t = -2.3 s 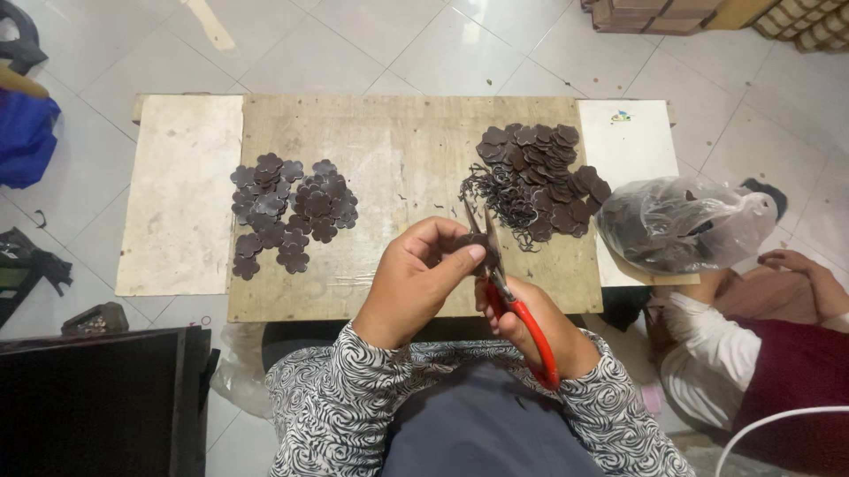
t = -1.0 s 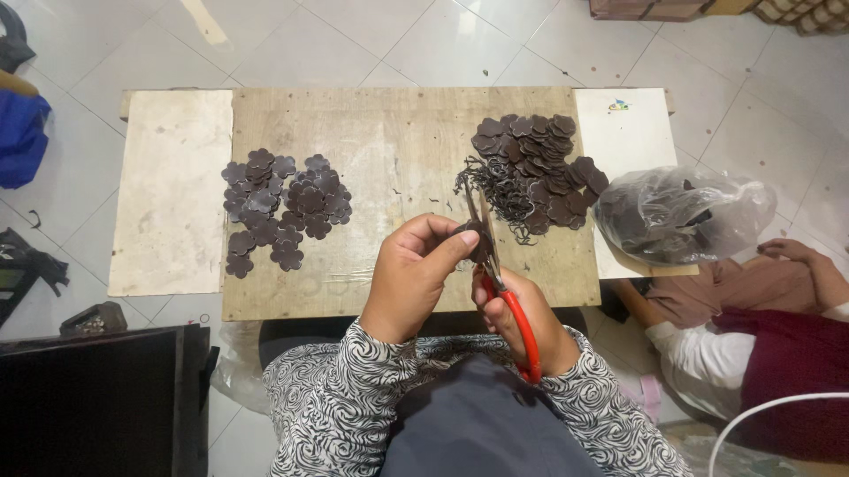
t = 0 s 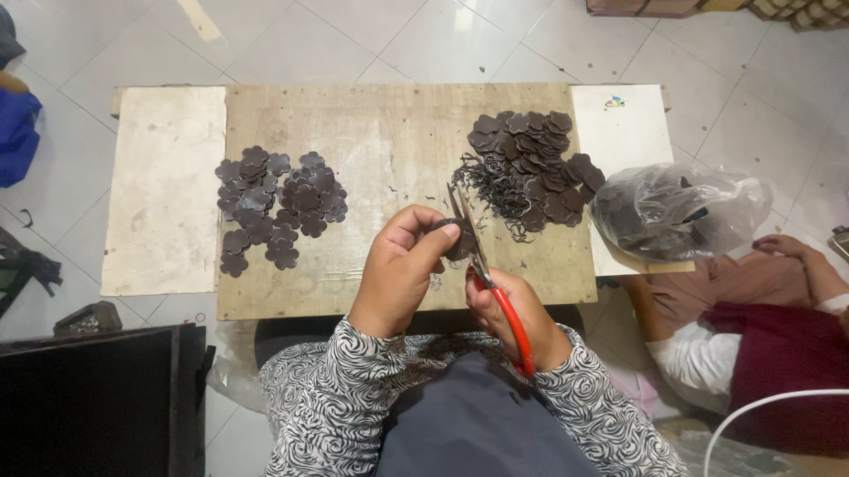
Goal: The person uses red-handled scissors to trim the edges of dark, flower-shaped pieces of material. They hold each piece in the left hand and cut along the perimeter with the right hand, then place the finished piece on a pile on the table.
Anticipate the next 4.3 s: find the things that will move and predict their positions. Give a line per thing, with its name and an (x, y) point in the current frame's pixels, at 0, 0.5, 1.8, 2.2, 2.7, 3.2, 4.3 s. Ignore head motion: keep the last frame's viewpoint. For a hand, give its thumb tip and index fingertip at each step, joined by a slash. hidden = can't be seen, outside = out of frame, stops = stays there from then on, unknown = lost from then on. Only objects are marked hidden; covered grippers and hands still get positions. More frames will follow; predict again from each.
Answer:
dark brown flower-shaped piece: (454, 238) (450, 237) (439, 224) (439, 223) (434, 223) (437, 231) (450, 226)
right hand: (484, 295)/(479, 309) (480, 290)/(476, 310) (478, 283)/(477, 310) (481, 279)/(476, 309) (472, 295)/(459, 301) (468, 304)/(453, 302) (480, 293)/(461, 303)

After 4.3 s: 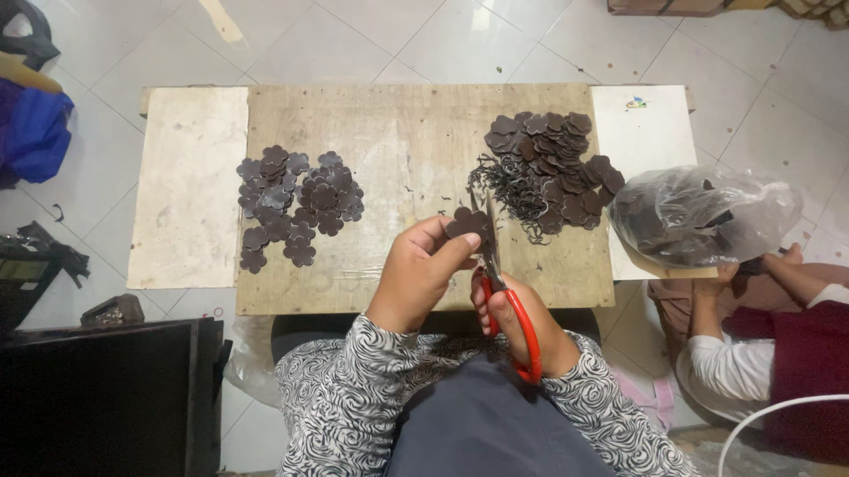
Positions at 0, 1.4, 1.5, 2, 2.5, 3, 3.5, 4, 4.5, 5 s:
dark brown flower-shaped piece: (468, 228) (459, 227) (459, 227) (457, 227) (463, 231) (460, 229) (464, 236) (461, 234) (464, 242) (467, 245)
left hand: (469, 236)/(476, 235) (461, 237)/(464, 241) (462, 236)/(463, 240) (459, 237)/(460, 245) (464, 242)/(461, 252) (462, 239)/(461, 249) (467, 244)/(468, 244) (463, 240)/(464, 238) (464, 247)/(469, 249) (464, 247)/(465, 243)
right hand: (498, 296)/(478, 305) (495, 310)/(487, 317) (496, 309)/(488, 318) (491, 308)/(483, 318) (496, 315)/(481, 314) (492, 307)/(480, 313) (494, 314)/(474, 313) (493, 314)/(477, 313) (503, 318)/(470, 311) (507, 320)/(472, 316)

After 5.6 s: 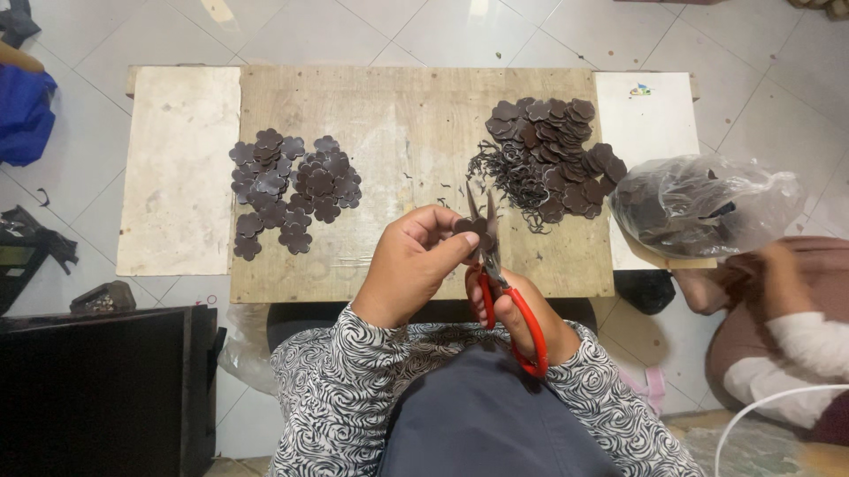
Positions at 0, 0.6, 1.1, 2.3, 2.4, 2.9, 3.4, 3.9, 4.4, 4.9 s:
red-handled scissors: (494, 274) (493, 272) (491, 272) (491, 272) (490, 272) (487, 269) (501, 252) (523, 245) (579, 249) (583, 241)
dark brown flower-shaped piece: (471, 235) (476, 235) (474, 237) (464, 234) (462, 234) (457, 225) (435, 209) (322, 186) hidden hidden
left hand: (470, 237)/(473, 234) (473, 237)/(471, 235) (468, 234)/(468, 232) (458, 225)/(457, 225) (456, 225)/(455, 223) (455, 227)/(454, 216) (437, 215)/(439, 191) (358, 200)/(275, 165) (477, 259)/(413, 202) (530, 222)/(478, 162)
right hand: (508, 300)/(479, 304) (499, 296)/(476, 297) (501, 298)/(473, 300) (490, 291)/(482, 304) (488, 292)/(481, 304) (486, 284)/(479, 300) (501, 255)/(492, 283) (519, 251)/(507, 274) (565, 250)/(556, 270) (566, 246)/(562, 264)

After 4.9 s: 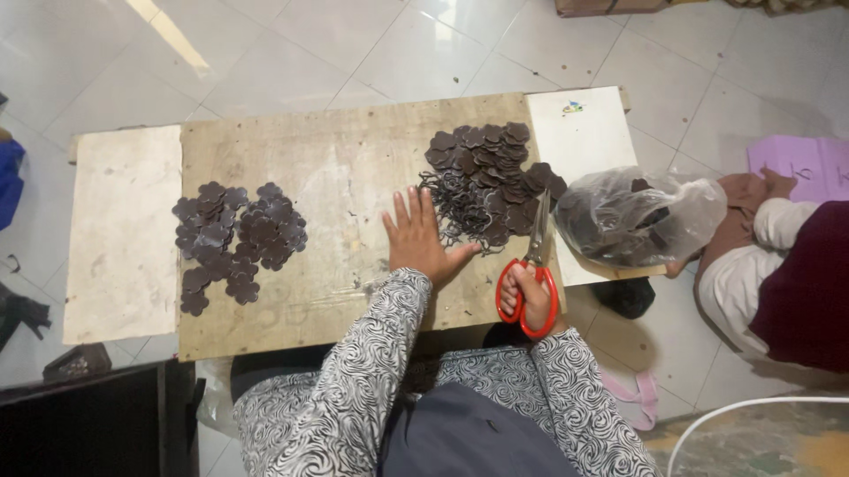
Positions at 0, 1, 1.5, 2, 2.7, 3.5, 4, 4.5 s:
left hand: (478, 247)/(421, 192) (485, 207)/(480, 201) (407, 239)/(405, 231) (415, 234)/(412, 227) (420, 235)/(415, 228) (426, 238)/(416, 230) (418, 237)/(415, 231) (415, 236)/(412, 230)

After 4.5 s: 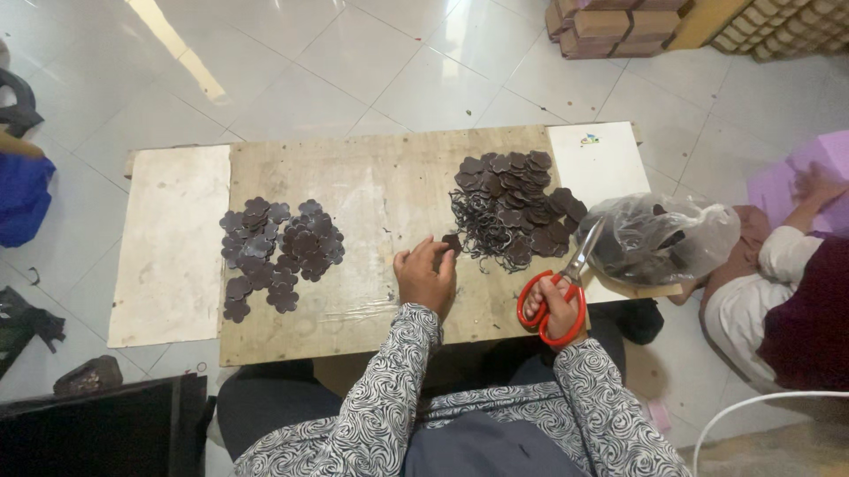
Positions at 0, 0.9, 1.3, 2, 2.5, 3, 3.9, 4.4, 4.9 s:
red-handled scissors: (568, 274) (554, 276) (542, 222) (510, 275) (465, 306) (478, 306) stops
dark brown angular piece: (450, 244) (428, 221) (451, 243) (447, 243) (434, 241) (452, 251) (457, 247) (460, 248) (453, 248)
left hand: (450, 254)/(446, 248) (417, 226)/(413, 215) (436, 252)/(427, 223) (439, 254)/(436, 229) (427, 247)/(418, 242) (448, 257)/(438, 261) (452, 256)/(442, 260) (455, 255)/(447, 257) (445, 253)/(437, 257)
right hand: (545, 277)/(543, 296) (529, 276)/(520, 295) (483, 252)/(494, 245) (467, 302)/(474, 307) (441, 338)/(438, 327) (461, 332)/(444, 321) (487, 320)/(456, 328) (489, 321)/(465, 329) (485, 324)/(466, 330)

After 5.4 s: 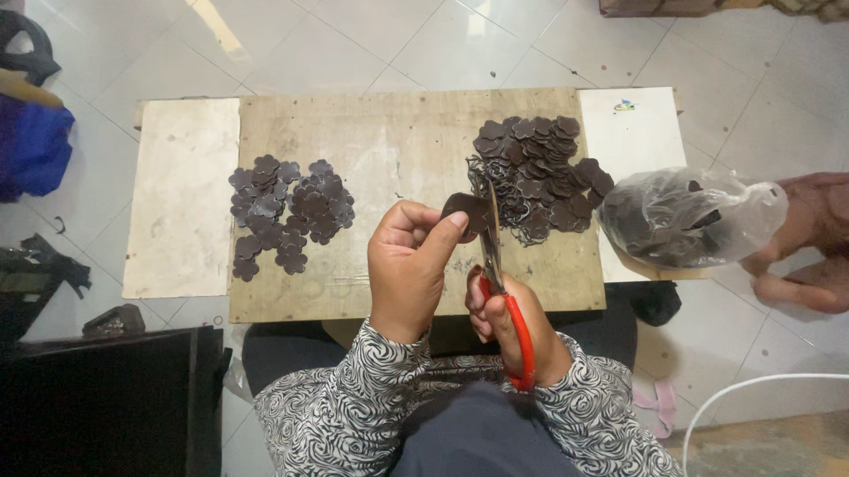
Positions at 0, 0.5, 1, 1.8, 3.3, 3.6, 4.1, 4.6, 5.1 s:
red-handled scissors: (494, 277) (493, 279) (488, 283) (491, 281) (488, 288) (489, 288) (488, 283) (490, 287) (496, 294)
dark brown angular piece: (464, 216) (463, 218) (457, 218) (464, 224) (465, 227) (470, 230) (470, 228) (475, 237) (473, 245)
left hand: (456, 219)/(445, 223) (454, 218)/(445, 220) (450, 218)/(441, 215) (461, 226)/(452, 227) (450, 233)/(438, 207) (460, 237)/(442, 205) (459, 236)/(439, 208) (468, 247)/(456, 228) (475, 250)/(474, 249)
right hand: (499, 302)/(477, 307) (496, 299)/(480, 312) (490, 302)/(478, 316) (494, 305)/(476, 311) (491, 315)/(479, 319) (492, 316)/(473, 314) (491, 310)/(478, 315) (497, 320)/(465, 310) (508, 323)/(459, 301)

